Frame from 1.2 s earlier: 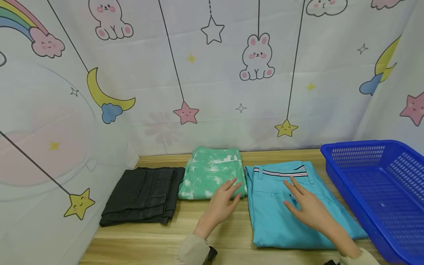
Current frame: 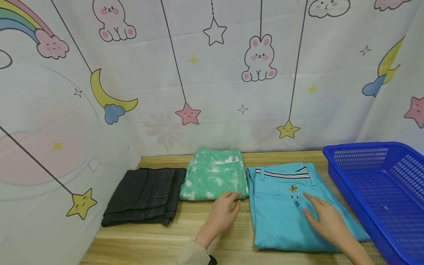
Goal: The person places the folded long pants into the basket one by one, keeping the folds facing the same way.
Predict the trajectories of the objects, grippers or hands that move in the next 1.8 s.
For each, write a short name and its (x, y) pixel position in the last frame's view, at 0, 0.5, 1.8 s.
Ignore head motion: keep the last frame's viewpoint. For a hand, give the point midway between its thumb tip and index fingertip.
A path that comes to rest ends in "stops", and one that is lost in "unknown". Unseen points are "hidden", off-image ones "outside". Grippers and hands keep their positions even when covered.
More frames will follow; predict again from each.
left hand: (237, 196) (238, 198) (246, 208)
right hand: (297, 199) (310, 203) (334, 211)

